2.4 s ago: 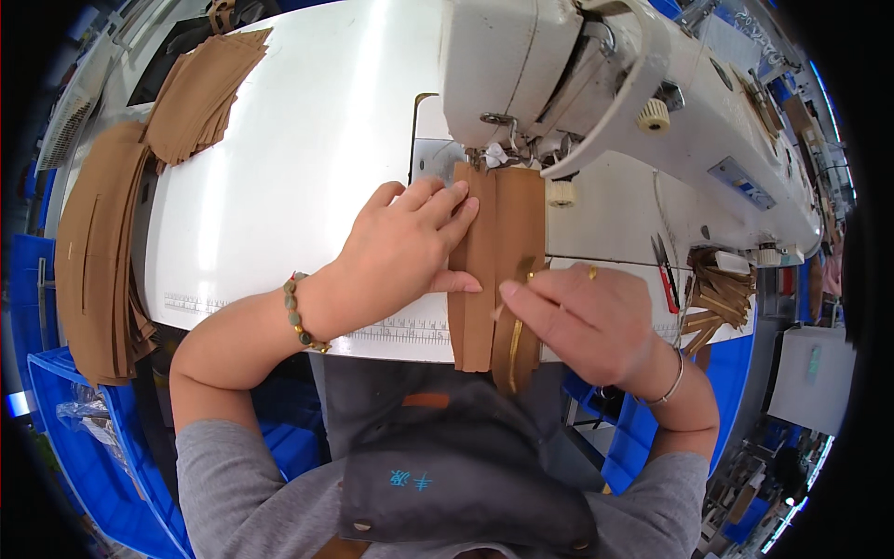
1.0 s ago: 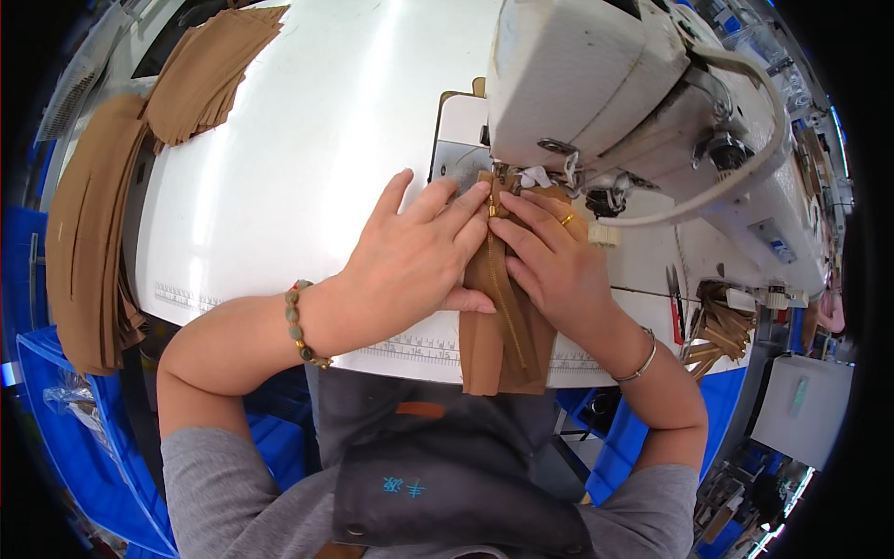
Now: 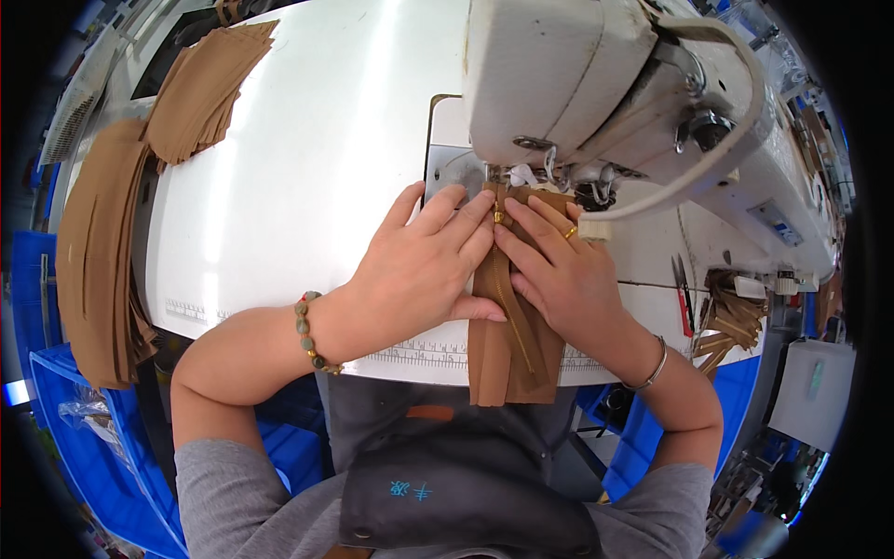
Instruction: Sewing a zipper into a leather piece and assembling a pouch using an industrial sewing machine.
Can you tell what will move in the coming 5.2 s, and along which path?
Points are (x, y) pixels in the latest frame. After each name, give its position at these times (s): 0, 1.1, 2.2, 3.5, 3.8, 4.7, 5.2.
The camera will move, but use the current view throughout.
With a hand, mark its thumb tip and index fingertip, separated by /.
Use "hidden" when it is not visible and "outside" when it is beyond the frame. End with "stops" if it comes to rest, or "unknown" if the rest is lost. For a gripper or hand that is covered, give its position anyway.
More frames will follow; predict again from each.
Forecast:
brown zipper with gold teeth: (504, 293) (510, 282) (489, 273) (491, 270) (498, 263) (495, 270) (492, 318)
brown fabric lining piece: (510, 307) (514, 302) (533, 275) (518, 283) (511, 287) (516, 284) (534, 359)
brown leather panel with zipper slot: (95, 249) (95, 249) (95, 249) (95, 249) (95, 249) (48, 238) (409, 348)
left hand: (491, 313)/(482, 219) (494, 300)/(487, 207) (456, 339)/(492, 298) (478, 407)/(492, 362) (276, 316)/(260, 279) (58, 263)/(50, 229) (461, 428)/(503, 336)
right hand: (512, 282)/(500, 232) (514, 267)/(505, 223) (491, 386)/(485, 369) (483, 309)/(492, 226) (490, 319)/(495, 221) (488, 321)/(498, 221) (492, 304)/(496, 220)

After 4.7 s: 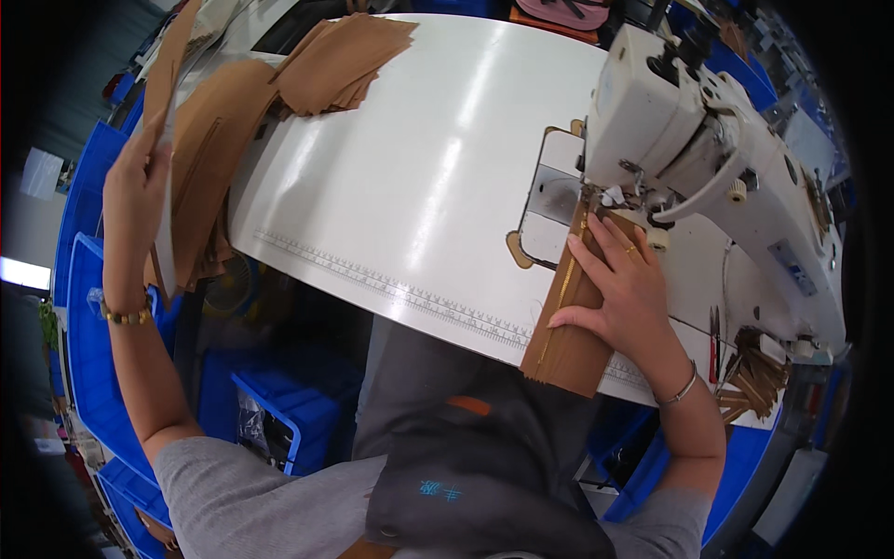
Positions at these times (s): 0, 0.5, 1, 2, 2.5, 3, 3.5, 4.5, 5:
brown zipper with gold teeth: (566, 281) (554, 321) (540, 363) (558, 298) (560, 293) (557, 295) (558, 295) (560, 291) (564, 291)
brown fabric lining piece: (581, 296) (581, 366) hidden hidden hidden hidden hidden (612, 347) (604, 366)
brown leather panel with zipper slot: (162, 126) (500, 306) (518, 347) (522, 288) (529, 282) stops
left hand: (164, 151)/(166, 119) (517, 395)/(568, 326) (538, 300)/(568, 244) (557, 203)/(563, 169) (552, 254)/(565, 206) (543, 271)/(569, 227) (540, 264)/(569, 229) (556, 268)/(569, 232) (557, 270)/(570, 232)
right hand: (549, 325)/(577, 240) (555, 312)/(576, 240) (552, 319)/(575, 244) (562, 315)/(571, 247) (567, 311)/(572, 243) (569, 313)/(569, 251) (574, 303)/(573, 253) (632, 268)/(643, 250) (565, 297)/(580, 244)

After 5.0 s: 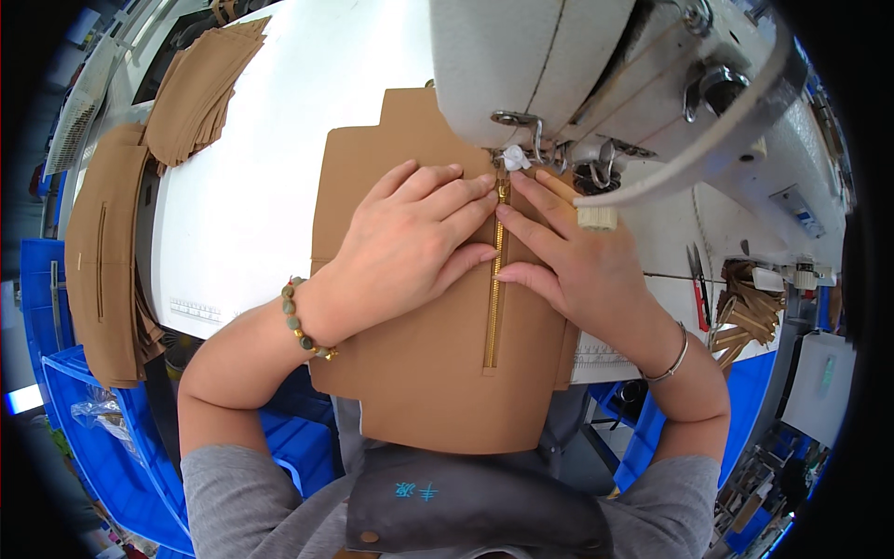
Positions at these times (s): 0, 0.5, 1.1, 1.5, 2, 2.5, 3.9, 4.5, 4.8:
brown zipper with gold teeth: (497, 275) (498, 275) (500, 271) (501, 269) (497, 268) (496, 274) (497, 274) (498, 270) (501, 251)
brown fabric lining piece: (567, 352) (567, 355) (566, 352) (568, 352) (574, 306) (574, 306) (569, 348) (568, 352) (570, 342)
left hand: (482, 253)/(487, 203) (483, 251)/(489, 197) (487, 251)/(487, 201) (487, 249)/(489, 195) (489, 247)/(489, 197) (487, 249)/(492, 192) (482, 264)/(487, 202) (482, 275)/(491, 199) (488, 262)/(494, 184)
right hand: (502, 280)/(504, 213) (503, 278)/(505, 213) (502, 279)/(506, 209) (503, 277)/(507, 209) (568, 193)/(571, 163) (611, 157)/(603, 149) (503, 276)/(504, 194) (496, 295)/(505, 191) (498, 278)/(512, 177)

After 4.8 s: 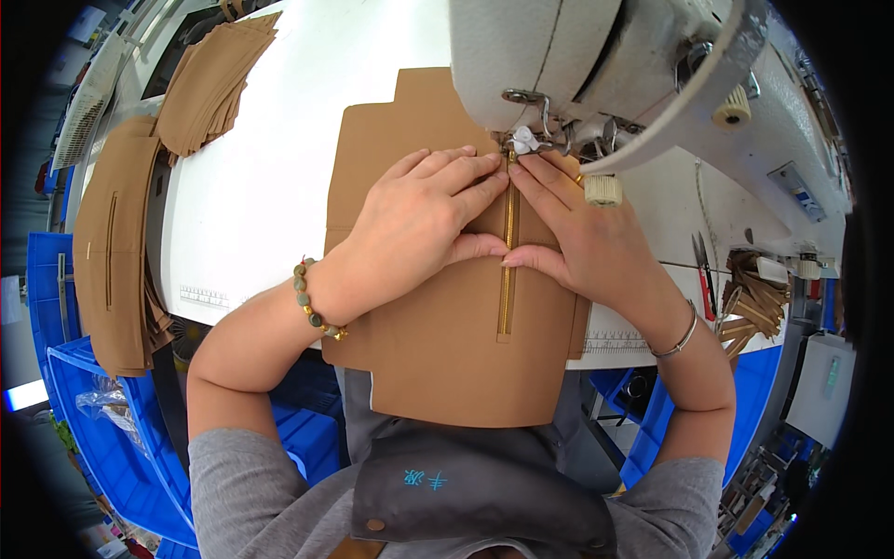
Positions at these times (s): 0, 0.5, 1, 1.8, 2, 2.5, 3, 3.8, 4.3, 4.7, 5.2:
brown zipper with gold teeth: (510, 238) (507, 226) (506, 223) (510, 214) (512, 219) (511, 215) (513, 213) (510, 215) (508, 220) stops
brown fabric lining piece: (578, 327) (577, 321) (577, 317) (545, 317) (575, 292) (559, 290) (587, 250) (585, 254) (585, 249) (585, 251) (587, 202)
brown leather panel with zipper slot: (458, 252) (457, 252) (457, 249) (458, 237) (459, 243) (455, 239) (457, 237) (457, 240) (458, 234) (458, 231) (458, 226)
left hand: (497, 248)/(503, 172) (494, 239)/(501, 163) (492, 235)/(494, 163) (458, 304)/(449, 311) (466, 312)/(448, 314) (444, 312)/(452, 302) (463, 374)/(495, 327) (487, 410)/(490, 330) (467, 366)/(489, 326) (485, 331)/(499, 222) (482, 325)/(498, 227)
right hand: (507, 264)/(520, 166) (502, 254)/(518, 161) (520, 220)/(534, 173) (550, 345)/(565, 337) (502, 350)/(506, 335) (503, 344)/(499, 328) (499, 371)/(494, 344) (530, 369)/(530, 352) (507, 357)/(505, 330) (507, 358)/(509, 337) (514, 324)/(527, 236)

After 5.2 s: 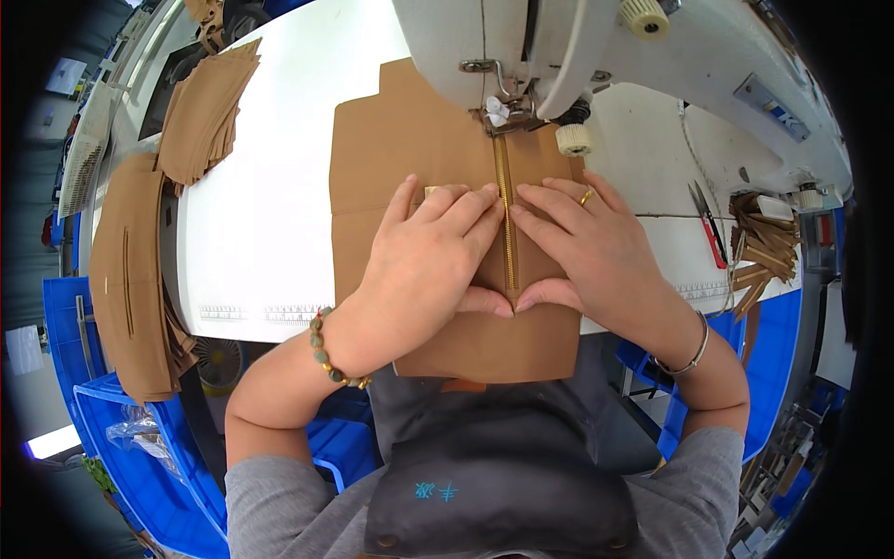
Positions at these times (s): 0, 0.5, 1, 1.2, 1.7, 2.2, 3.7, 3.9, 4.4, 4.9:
brown zipper with gold teeth: (504, 200) (503, 154) (499, 150) (498, 149) (498, 148) (498, 150) hidden hidden hidden hidden
brown leather panel with zipper slot: (455, 210) (453, 172) (451, 151) (450, 149) (448, 140) (440, 129) (422, 112) (423, 113) (424, 111) (417, 108)
left hand: (493, 303)/(494, 204) (499, 246)/(489, 150) (496, 254)/(485, 178) (495, 255)/(488, 178) (494, 242)/(490, 168) (489, 227)/(482, 165) (494, 217)/(487, 147) (494, 220)/(489, 155) (501, 233)/(492, 163) (497, 215)/(487, 147)
right hand: (525, 298)/(522, 208) (522, 245)/(517, 163) (525, 262)/(519, 201) (525, 264)/(518, 205) (523, 251)/(517, 197) (519, 222)/(513, 172) (522, 202)/(509, 150) (522, 206)/(504, 149) (515, 218)/(510, 165) (515, 205)/(509, 151)

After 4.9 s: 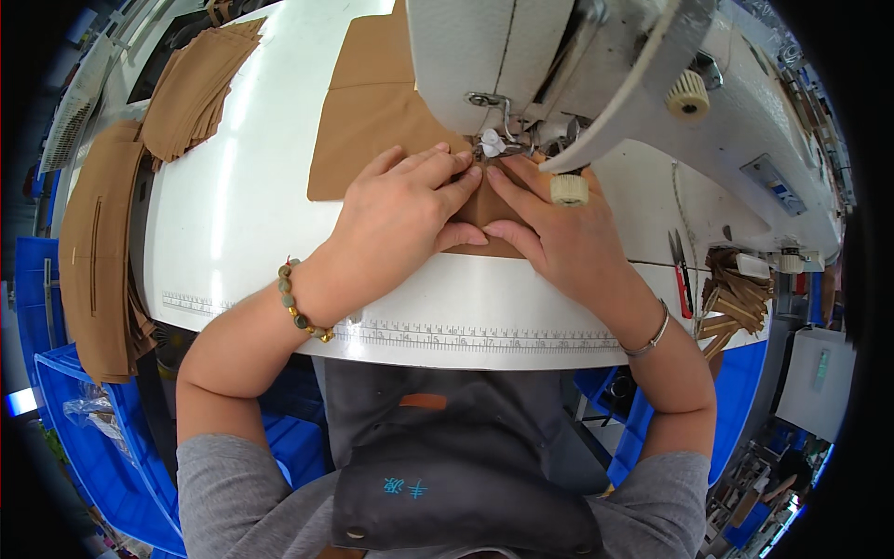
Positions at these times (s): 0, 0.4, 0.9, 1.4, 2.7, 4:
brown leather panel with zipper slot: (411, 119) (411, 120) (411, 111) (424, 110) (424, 111) (546, 211)
left hand: (474, 239)/(475, 170) (477, 238)/(478, 168) (477, 232)/(477, 165) (482, 235)/(478, 169) (482, 233)/(477, 169) (471, 256)/(482, 229)

